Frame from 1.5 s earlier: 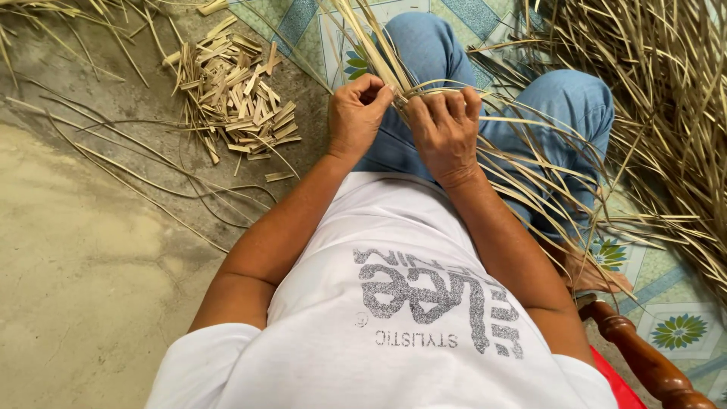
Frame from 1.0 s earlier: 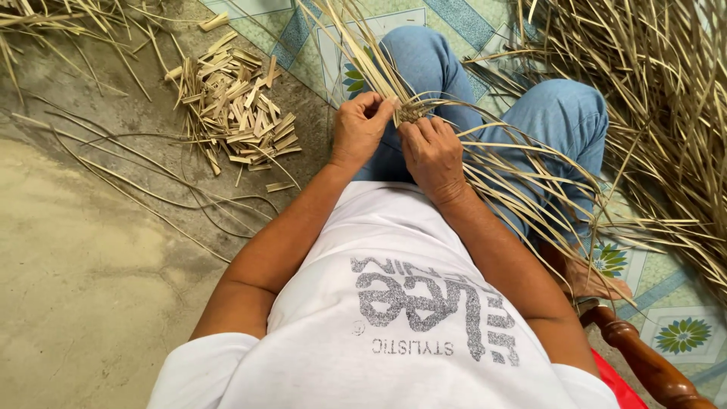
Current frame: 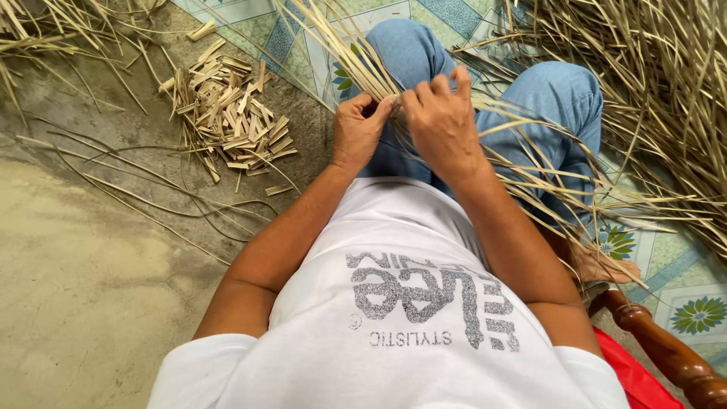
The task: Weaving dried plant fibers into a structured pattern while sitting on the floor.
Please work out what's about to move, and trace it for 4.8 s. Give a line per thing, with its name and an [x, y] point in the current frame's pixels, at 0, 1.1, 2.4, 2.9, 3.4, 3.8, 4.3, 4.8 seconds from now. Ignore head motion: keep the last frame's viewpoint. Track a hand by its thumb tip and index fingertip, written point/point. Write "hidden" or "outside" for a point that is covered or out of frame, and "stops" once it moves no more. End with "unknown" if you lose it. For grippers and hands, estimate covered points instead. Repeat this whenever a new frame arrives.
left hand: [393, 98]/[368, 122] [403, 104]/[405, 104] [403, 106]/[400, 102] [409, 105]/[402, 97] [409, 109]/[402, 101] [392, 106]/[368, 91] [377, 72]/[404, 76] outside
right hand: [407, 93]/[412, 107] [415, 105]/[421, 103] [407, 140]/[409, 143] [407, 181]/[418, 156] [404, 169]/[446, 82] [428, 136]/[432, 120] [432, 142]/[426, 134] [432, 132]/[427, 125]

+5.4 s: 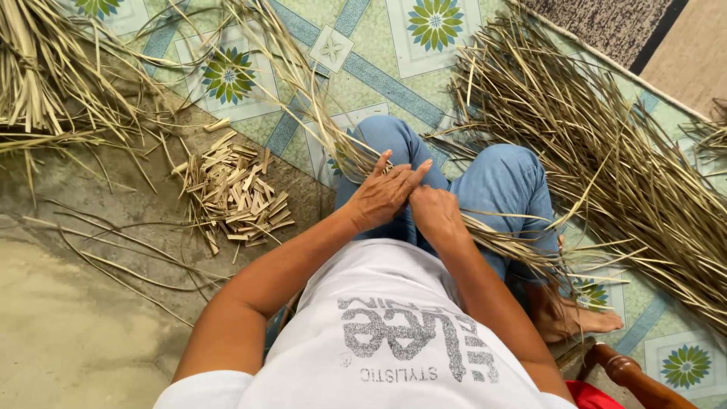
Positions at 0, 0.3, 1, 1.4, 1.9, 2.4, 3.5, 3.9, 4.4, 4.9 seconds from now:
left hand: [406, 193]/[426, 164] [406, 193]/[414, 189] [411, 196]/[415, 196] [418, 198]/[420, 198] [389, 196]/[388, 179] [376, 178]/[368, 171] [394, 184]/[387, 178] [393, 180]/[389, 180] [392, 181]/[387, 185] [392, 184]/[380, 183]
right hand: [418, 200]/[417, 195] [514, 290]/[518, 276] unknown

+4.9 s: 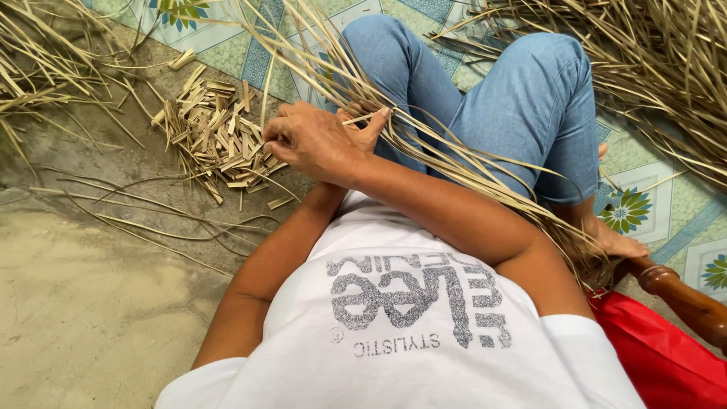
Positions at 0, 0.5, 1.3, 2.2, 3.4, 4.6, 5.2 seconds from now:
left hand: [384, 113]/[371, 112] [380, 109]/[375, 110] [333, 137]/[324, 131] [356, 116]/[355, 116] [351, 124]/[352, 121] [360, 122]/[357, 118] [368, 115]/[366, 112]
right hand: [265, 146]/[269, 146] [219, 187]/[208, 182] [377, 108]/[372, 106] [382, 103]/[381, 110] [377, 110]/[377, 108] [365, 141]/[369, 135] [385, 127]/[378, 123]

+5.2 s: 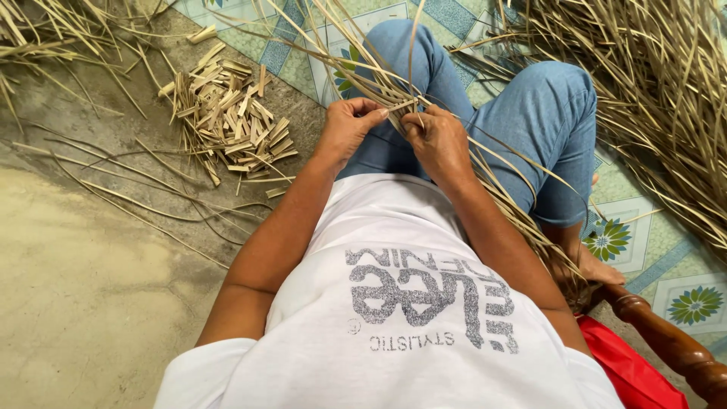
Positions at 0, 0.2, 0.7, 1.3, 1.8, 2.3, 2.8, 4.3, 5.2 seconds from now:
partly woven bundle of dried fiber strips: [403, 109] [404, 108] [389, 96] [386, 93] [394, 92] [395, 105] [400, 105] [394, 98] [401, 103]
left hand: [390, 113]/[388, 110] [390, 111]/[388, 108] [381, 104]/[383, 101] [384, 102]/[382, 101] [384, 102]/[389, 96] [388, 102]/[383, 105] [386, 100]/[384, 107] [387, 97]/[379, 100] [388, 93]/[383, 88]
right hand: [408, 126]/[400, 122] [397, 127]/[396, 122] [381, 96]/[380, 103] [387, 87]/[376, 89] [396, 102]/[390, 100] [392, 123]/[394, 118] [404, 113]/[397, 110] [385, 86]/[383, 85] [399, 123]/[400, 118]

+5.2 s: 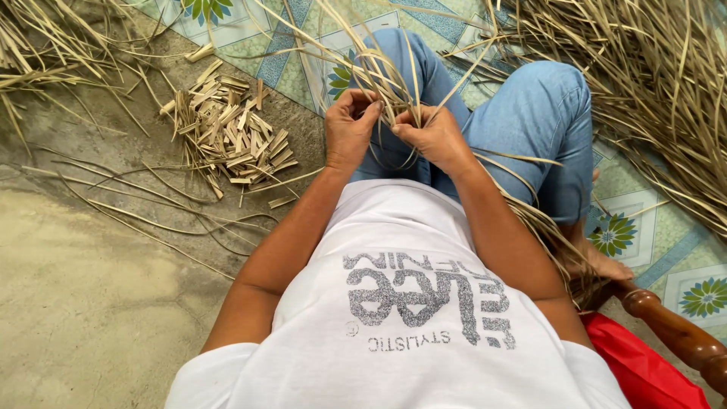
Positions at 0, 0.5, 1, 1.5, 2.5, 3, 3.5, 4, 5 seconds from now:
left hand: [380, 101]/[375, 95] [381, 106]/[378, 110] [385, 102]/[383, 104] [391, 101]/[389, 103] [393, 102]/[390, 102] [393, 101]/[390, 101] [394, 101]/[391, 102] [390, 104]/[389, 103] [387, 101]/[382, 105]
right hand: [393, 129]/[394, 124] [388, 131]/[393, 123] [407, 117]/[406, 115] [395, 120]/[399, 121] [403, 126]/[401, 122] [410, 140]/[401, 119] [406, 130]/[411, 120] [400, 119]/[403, 121] [397, 99]/[393, 94]

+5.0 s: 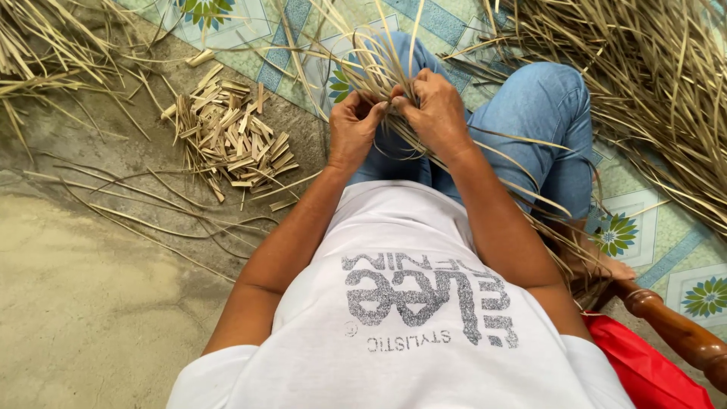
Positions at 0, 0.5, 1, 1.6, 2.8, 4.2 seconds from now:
partly woven bundle of dried fiber strips: [390, 105] [390, 101] [388, 105] [395, 120] [394, 107] [393, 99]
right hand: [397, 99]/[393, 95] [395, 92]/[404, 98] [381, 88]/[383, 88] [386, 140]/[393, 130] [398, 112]/[404, 110] [391, 86]/[386, 85]

